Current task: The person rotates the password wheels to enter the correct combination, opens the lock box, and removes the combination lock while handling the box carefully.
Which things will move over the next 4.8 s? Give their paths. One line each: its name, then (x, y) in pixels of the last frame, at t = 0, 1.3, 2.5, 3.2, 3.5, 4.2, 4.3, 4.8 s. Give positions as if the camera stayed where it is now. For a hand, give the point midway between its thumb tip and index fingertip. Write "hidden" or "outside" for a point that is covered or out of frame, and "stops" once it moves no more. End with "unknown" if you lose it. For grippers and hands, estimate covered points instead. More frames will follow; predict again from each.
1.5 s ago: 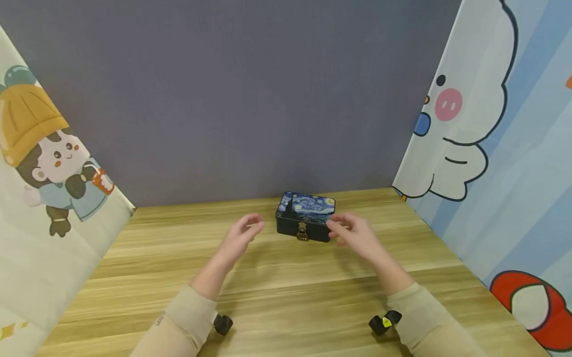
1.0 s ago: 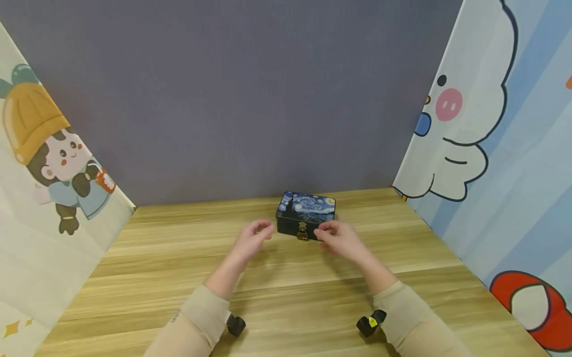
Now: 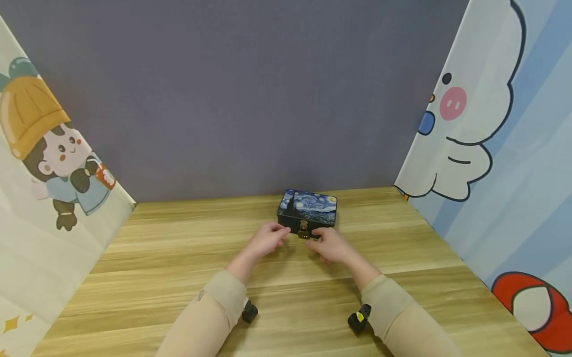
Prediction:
left hand: (290, 232) (298, 236) (304, 234) (303, 233) (305, 230) stops

